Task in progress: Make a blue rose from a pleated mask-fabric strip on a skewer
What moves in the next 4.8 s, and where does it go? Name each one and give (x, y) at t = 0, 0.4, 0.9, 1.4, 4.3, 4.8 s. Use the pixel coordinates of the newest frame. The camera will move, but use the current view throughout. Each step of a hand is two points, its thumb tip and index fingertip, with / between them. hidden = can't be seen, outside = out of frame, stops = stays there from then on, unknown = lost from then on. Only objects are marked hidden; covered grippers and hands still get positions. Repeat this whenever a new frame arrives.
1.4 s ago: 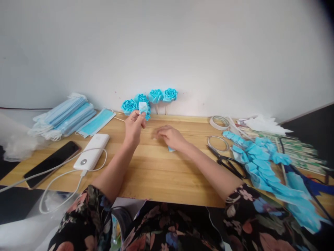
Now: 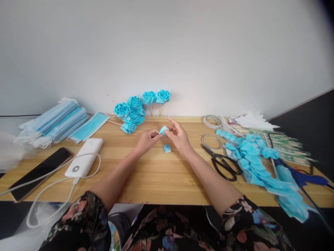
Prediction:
small blue mask-fabric square: (163, 130) (161, 138) (158, 142) (165, 133) (166, 132) (167, 131)
tiny white tape scrap: (169, 119) (161, 123) (156, 128) (155, 126) hidden hidden
left hand: (164, 135)/(160, 138) (154, 126)/(153, 124) (154, 127)/(153, 129) (153, 125)/(151, 130) unknown
right hand: (166, 130)/(167, 118) (162, 137)/(159, 125) (159, 141)/(155, 130) (166, 131)/(164, 123) (168, 129)/(167, 123) (168, 128)/(167, 123)

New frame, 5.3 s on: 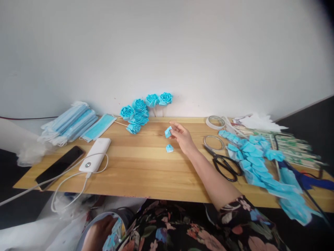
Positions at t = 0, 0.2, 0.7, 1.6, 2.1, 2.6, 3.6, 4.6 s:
left hand: (119, 215)/(114, 230) (138, 190)/(137, 200) (165, 131)/(164, 136) (162, 132)/(161, 134) (161, 131)/(160, 135) (159, 130)/(159, 134) (165, 135)/(162, 139) (167, 136)/(166, 136)
right hand: (170, 130)/(170, 123) (168, 132)/(168, 123) (169, 131)/(171, 121) (165, 136)/(165, 139) (168, 136)/(166, 138) (168, 135)/(167, 138) (169, 132)/(169, 136) (171, 129)/(171, 134)

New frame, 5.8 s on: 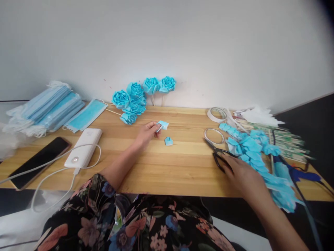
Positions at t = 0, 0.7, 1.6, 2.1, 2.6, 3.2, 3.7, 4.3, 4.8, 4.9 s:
black scissors: (218, 153) (196, 146) (181, 141) (178, 139) (178, 139) (176, 140) (176, 141) (179, 144) (178, 146) (184, 147)
right hand: (226, 162)/(222, 154) (193, 154)/(185, 140) (177, 143)/(169, 143) (173, 140)/(166, 141) (171, 140)/(166, 141) (170, 140)/(164, 142) (170, 143)/(165, 144) (170, 148)/(168, 144) (173, 154)/(170, 141) (180, 150)/(176, 138)

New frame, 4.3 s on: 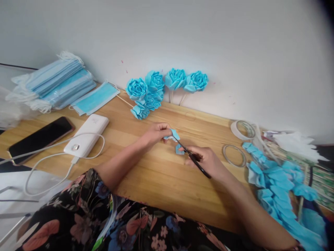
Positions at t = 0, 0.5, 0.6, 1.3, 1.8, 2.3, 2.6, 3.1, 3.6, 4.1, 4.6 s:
small blue mask-fabric square: (174, 135) (173, 134) (171, 132) (174, 139) (177, 141) (182, 140) (184, 133) (186, 134) (178, 137) (177, 142) (181, 144)
black scissors: (193, 158) (190, 160) (197, 163) (215, 165) (226, 167) stops
left hand: (174, 133)/(170, 135) (177, 130)/(169, 134) (176, 128)/(167, 132) (180, 136)/(170, 138) (182, 138)/(172, 141) (183, 138)/(180, 134) (179, 133)/(174, 137) (180, 131)/(176, 136) (182, 137)/(182, 133) (180, 134)/(176, 135) (182, 134)/(179, 133)
right hand: (181, 161)/(178, 152) (182, 167)/(181, 150) (192, 165)/(189, 149) (218, 166)/(215, 153) (184, 139)/(181, 134) (188, 134)/(185, 135) (189, 133)/(187, 126) (193, 133)/(199, 115) (184, 138)/(193, 117) (184, 139)/(187, 120) (188, 136)/(191, 120)

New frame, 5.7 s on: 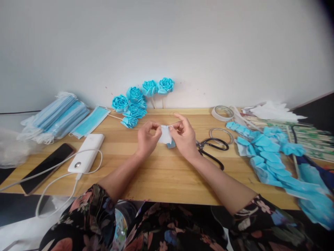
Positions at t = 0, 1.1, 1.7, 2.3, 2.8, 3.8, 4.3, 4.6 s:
small blue mask-fabric square: (165, 135) (169, 126) (161, 120) (168, 127) (167, 129) (166, 123) stops
left hand: (159, 128)/(159, 130) (160, 121)/(173, 135) (158, 121)/(154, 125) (161, 124)/(160, 124) (166, 131)/(164, 121) (165, 131)/(160, 116) (164, 131)/(159, 115) (161, 130)/(157, 115)
right hand: (170, 127)/(173, 114) (177, 126)/(176, 113) (176, 126)/(181, 106) (173, 124)/(173, 128) (174, 123)/(171, 129) (171, 125)/(171, 117) (171, 125)/(171, 114) (171, 125)/(171, 114)

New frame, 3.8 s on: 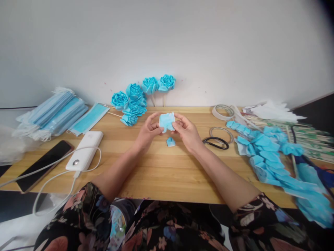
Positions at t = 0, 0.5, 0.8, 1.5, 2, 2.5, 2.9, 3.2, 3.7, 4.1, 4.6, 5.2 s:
small blue mask-fabric square: (167, 121) (166, 122) (166, 122) (161, 122) (162, 121) (160, 119) (162, 118) (161, 117) (163, 118) (164, 120) (164, 121) (161, 121)
black scissors: (210, 142) (210, 142) (210, 142) (204, 148) (192, 138) (178, 129) (177, 129) (176, 131) (176, 131) (176, 132) (176, 134) (177, 135)
left hand: (166, 129)/(160, 114) (164, 129)/(160, 113) (162, 129)/(158, 113) (160, 125)/(157, 114) (161, 124)/(157, 115) (160, 122)/(156, 114) (161, 123)/(158, 115) (162, 124)/(158, 116) (161, 124)/(159, 117) (163, 125)/(162, 122) (161, 122)/(162, 124) (162, 124)/(160, 127)
right hand: (172, 123)/(171, 115) (172, 123)/(172, 112) (172, 123)/(172, 112) (208, 154)/(202, 142) (192, 143)/(182, 142) (180, 136)/(170, 141) (178, 136)/(169, 141) (175, 140)/(170, 144) (176, 141)/(169, 142) (176, 142)/(169, 143) stops

